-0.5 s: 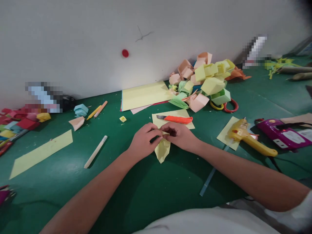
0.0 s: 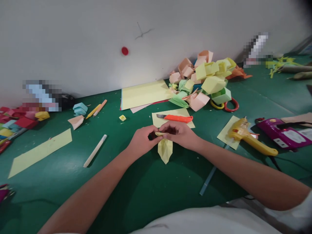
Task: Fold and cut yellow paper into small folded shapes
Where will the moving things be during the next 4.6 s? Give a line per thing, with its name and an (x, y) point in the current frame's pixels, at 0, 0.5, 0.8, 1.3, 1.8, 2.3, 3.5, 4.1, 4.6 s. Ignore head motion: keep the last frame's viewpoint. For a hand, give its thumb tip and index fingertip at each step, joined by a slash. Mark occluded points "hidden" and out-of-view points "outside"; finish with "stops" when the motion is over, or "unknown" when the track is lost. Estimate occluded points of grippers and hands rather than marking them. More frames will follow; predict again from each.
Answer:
partly folded yellow paper: (165, 148) (164, 150) (163, 149) (164, 151) (162, 147) (162, 147) (159, 142) stops
left hand: (163, 136)/(158, 137) (164, 139)/(160, 134) (164, 137)/(159, 132) (166, 138)/(158, 137) (162, 138)/(159, 140) (161, 138)/(159, 144) (156, 133)/(155, 137) (158, 136)/(159, 138) (157, 136)/(158, 138)

